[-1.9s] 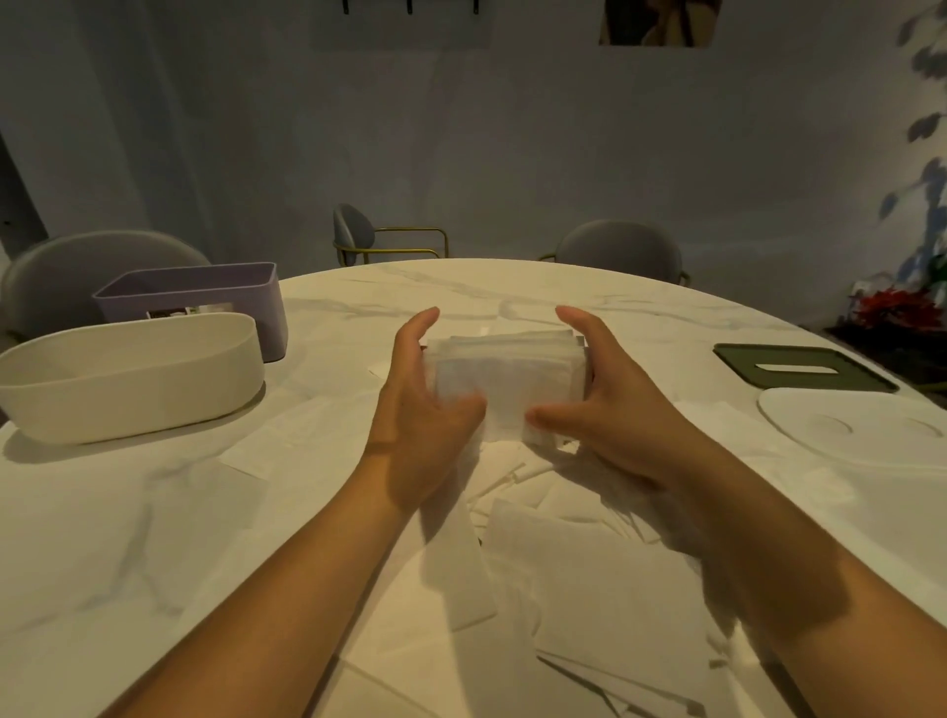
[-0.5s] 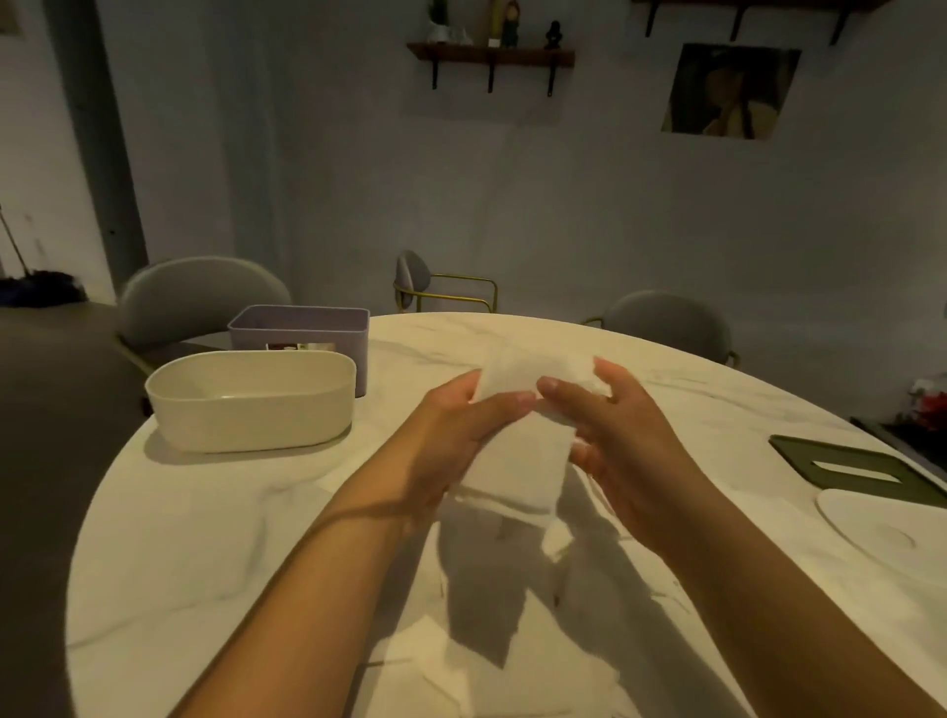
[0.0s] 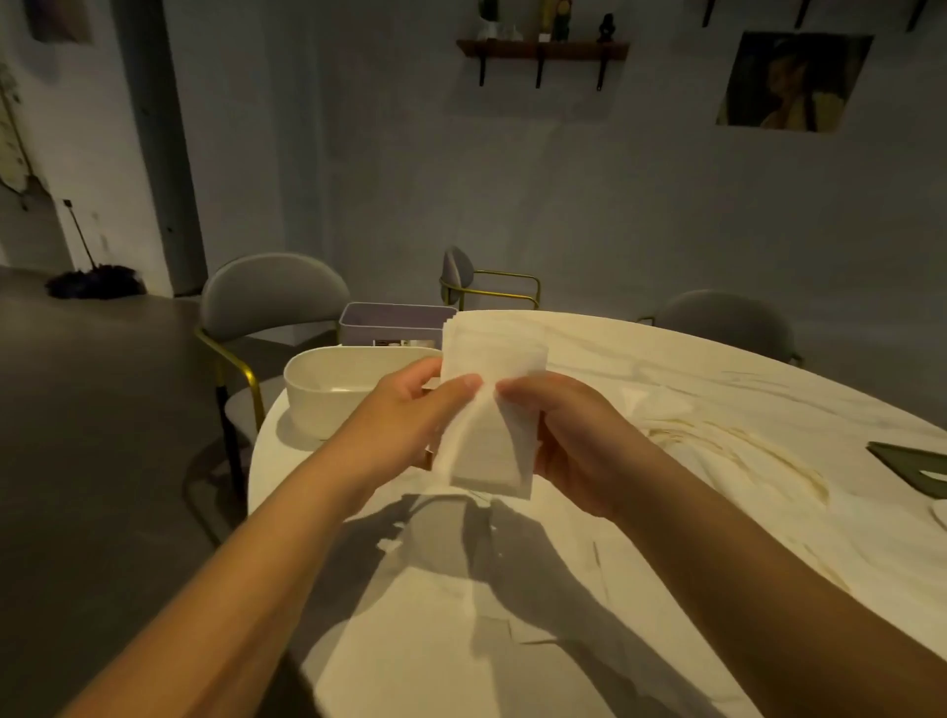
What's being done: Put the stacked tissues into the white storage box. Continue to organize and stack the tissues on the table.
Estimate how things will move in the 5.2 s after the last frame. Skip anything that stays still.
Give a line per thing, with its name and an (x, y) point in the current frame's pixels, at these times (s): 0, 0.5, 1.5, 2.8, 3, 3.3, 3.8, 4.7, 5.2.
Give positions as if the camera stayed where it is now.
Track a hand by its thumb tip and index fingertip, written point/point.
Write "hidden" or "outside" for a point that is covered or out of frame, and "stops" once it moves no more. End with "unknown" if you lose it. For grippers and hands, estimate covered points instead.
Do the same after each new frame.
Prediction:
neat stack of white tissues: (490, 407) (451, 351) (369, 403) stops
white oval storage box: (355, 388) (379, 395) (392, 425) (361, 414) stops
loose stack of white tissues: hidden hidden hidden hidden hidden (737, 438) (767, 439) (851, 423) (693, 466)
left hand: (473, 360)/(480, 359) (331, 405)/(344, 390) (337, 424)/(361, 415) (607, 433)/(604, 418) (635, 439)/(621, 431) (624, 445)/(616, 439) (619, 449)/(628, 448) (712, 420)/(727, 411) (662, 418)/(715, 422)
right hand: (491, 380)/(503, 372) (447, 342)/(461, 340) (352, 384)/(371, 389) (684, 380)/(676, 395) (720, 401)/(713, 397) (733, 467)/(748, 438) (807, 442)/(787, 452) (832, 422)/(855, 395) (707, 501)/(697, 422)

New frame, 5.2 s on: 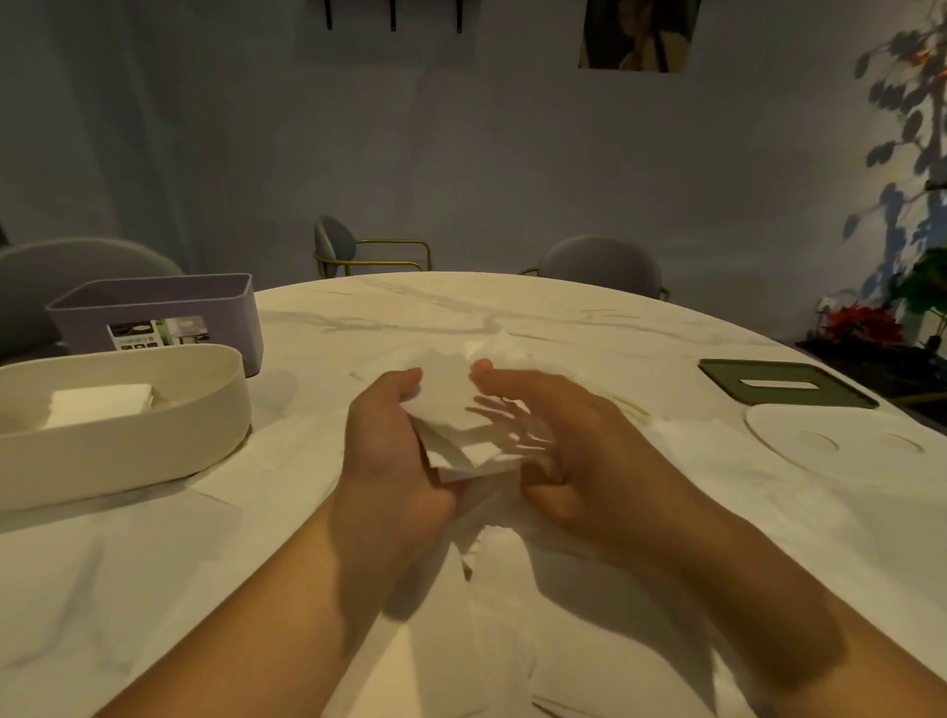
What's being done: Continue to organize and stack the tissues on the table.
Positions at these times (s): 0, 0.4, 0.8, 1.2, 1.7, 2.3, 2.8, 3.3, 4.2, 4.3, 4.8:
loose stack of white tissues: (466, 422) (421, 417) (497, 439) (463, 441) (414, 412) (390, 410) (399, 414) (405, 419) (487, 461) (486, 464) (480, 457)
white tissue: hidden (598, 362) (531, 389) (481, 389) hidden hidden hidden hidden hidden hidden hidden
white tissue: hidden hidden hidden hidden hidden (606, 394) (626, 389) (615, 367) (501, 397) (490, 393) (495, 385)
left hand: (434, 370)/(491, 364) (393, 369)/(434, 361) (504, 358)/(545, 372) (446, 353)/(502, 367) (347, 327)/(446, 336) (315, 333)/(401, 353) (328, 328)/(401, 356) (344, 330)/(410, 353) (446, 324)/(511, 345) (435, 337)/(489, 352) (420, 345)/(457, 368)
right hand: (485, 462)/(455, 368) (597, 351)/(602, 341) (534, 389)/(518, 371) (483, 441)/(479, 400) (627, 331)/(613, 346) (637, 409)/(619, 416) (617, 422)/(639, 356) (642, 357)/(638, 355) (502, 428)/(487, 383) (511, 438)/(494, 376) (540, 387)/(533, 384)

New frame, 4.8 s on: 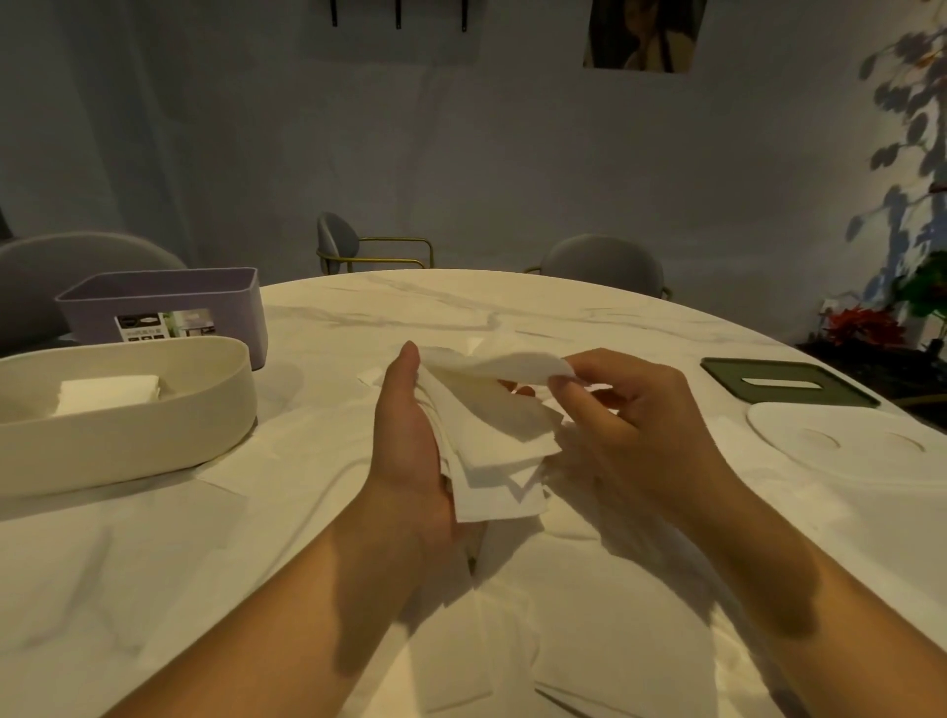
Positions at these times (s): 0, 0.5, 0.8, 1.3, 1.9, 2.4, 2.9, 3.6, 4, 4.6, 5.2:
loose stack of white tissues: (485, 449) (439, 415) (391, 404) (401, 410) (403, 406) (487, 428) (529, 478) (543, 473) (540, 461) stops
white tissue: hidden hidden (600, 417) (611, 401) (667, 397) (671, 375) (558, 376) (580, 368) (662, 376) (637, 369) (633, 362)
left hand: (426, 337)/(463, 360) (374, 321)/(455, 349) (325, 325)/(373, 334) (357, 341)/(398, 350) (347, 330)/(401, 345) (444, 322)/(513, 348) (479, 344)/(516, 379) (516, 396)/(562, 414) (513, 381)/(541, 394) (514, 378)/(546, 385) (507, 373)/(540, 386)
right hand: (545, 380)/(539, 376) (628, 331)/(604, 322) (575, 394)/(572, 375) (602, 422)/(599, 415) (670, 367)/(674, 366) (664, 342)/(671, 335) (536, 418)/(538, 372) (589, 349)/(596, 333) (677, 345)/(673, 328) (644, 326)/(651, 318) (634, 345)/(622, 343)

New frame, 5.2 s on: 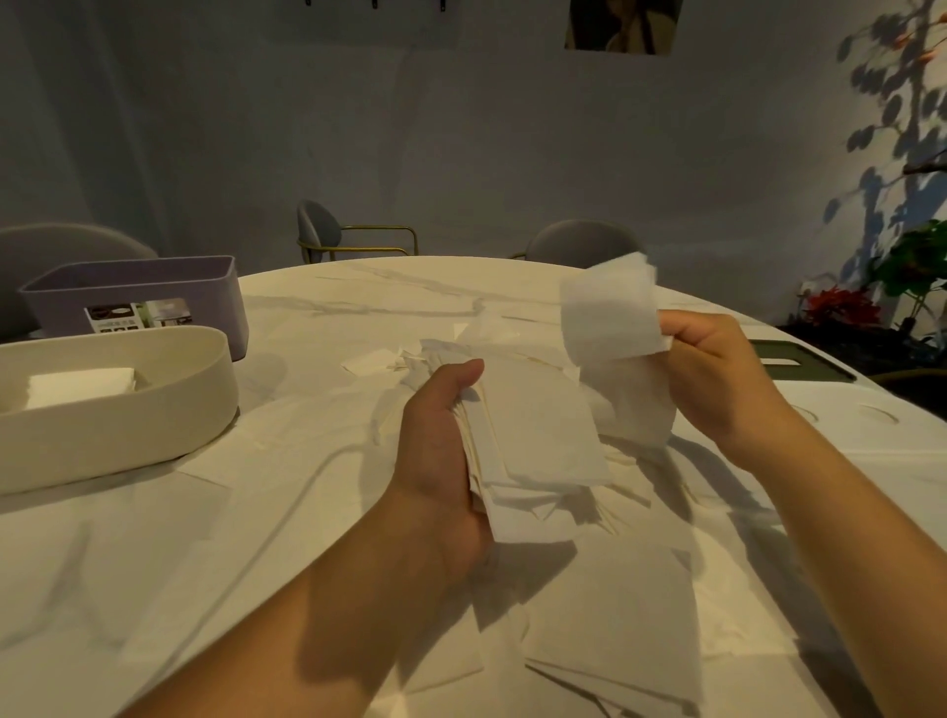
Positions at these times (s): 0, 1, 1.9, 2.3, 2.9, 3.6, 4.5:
loose stack of white tissues: (527, 441) (511, 440) (368, 368) (371, 368) (466, 396) (362, 343) (376, 357)
white tissue: (617, 340) (510, 359) hidden hidden hidden hidden hidden
white tissue: hidden hidden (534, 408) (544, 394) (592, 304) hidden hidden
white tissue: hidden hidden hidden hidden hidden (511, 416) (587, 326)
left hand: (492, 354)/(524, 366) (463, 338)/(508, 347) (323, 318)/(351, 304) (326, 314)/(355, 303) (427, 320)/(478, 332) (327, 319)/(345, 290) (338, 319)/(357, 300)
right hand: (617, 324)/(606, 322) (531, 379)/(514, 363) (526, 450)/(521, 398) (563, 375)/(537, 371) (590, 308)/(588, 300) (531, 457)/(521, 405) (624, 327)/(608, 329)

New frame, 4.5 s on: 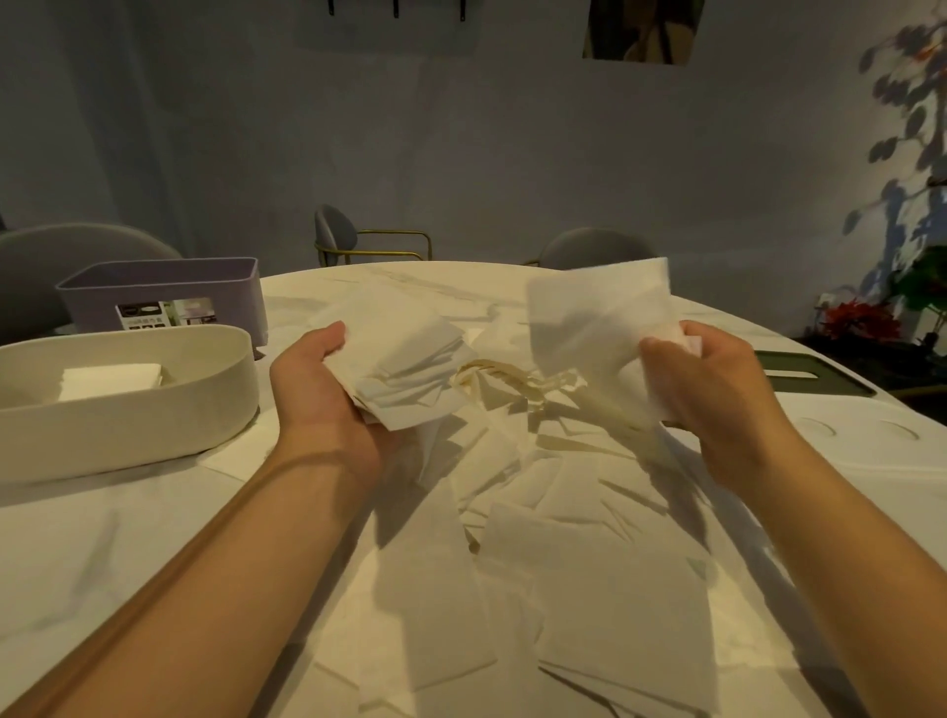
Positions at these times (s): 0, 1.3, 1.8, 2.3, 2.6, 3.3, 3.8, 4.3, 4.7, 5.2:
loose stack of white tissues: (397, 358) (497, 405) (492, 410) (493, 410) (492, 410) (510, 437) (539, 431) (580, 467) stops
white tissue: (604, 333) (599, 386) (579, 397) (585, 395) (598, 375) (521, 349) hidden hidden hidden hidden
left hand: (361, 321)/(380, 303) (479, 373)/(512, 371) (480, 378)/(511, 371) (475, 379)/(506, 370) (475, 374)/(504, 368) (491, 327)/(539, 346) (528, 388)/(550, 374) (570, 445)/(595, 418) (559, 442)/(588, 421) (568, 445)/(583, 422)
right hand: (641, 335)/(625, 336) (624, 339)/(612, 340) (554, 422)/(563, 361) (559, 440)/(555, 373) (619, 376)/(623, 363) (522, 397)/(509, 382) (624, 315)/(581, 363) (648, 300)/(621, 298) (627, 318)/(611, 308) (682, 299)/(694, 327)

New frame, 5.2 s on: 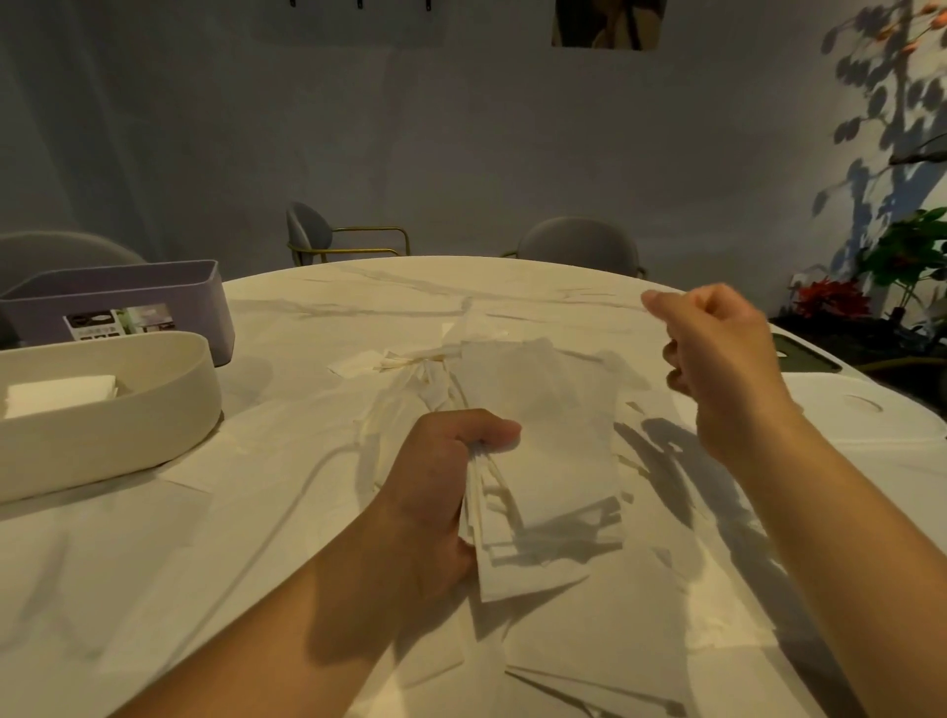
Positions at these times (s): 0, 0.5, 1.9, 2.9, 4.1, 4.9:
loose stack of white tissues: (542, 459) (540, 459) (510, 459) (476, 381) (506, 374) (497, 374)
left hand: (532, 437)/(548, 413) (528, 440)/(549, 417) (455, 341)/(509, 360) (454, 323)/(469, 323) (484, 374)/(417, 298) (399, 331)/(404, 320)
right hand: (644, 284)/(657, 311) (569, 344)/(563, 348) (505, 378)/(500, 369) (512, 394)/(500, 344) (546, 354)/(563, 283) (529, 384)/(550, 308)

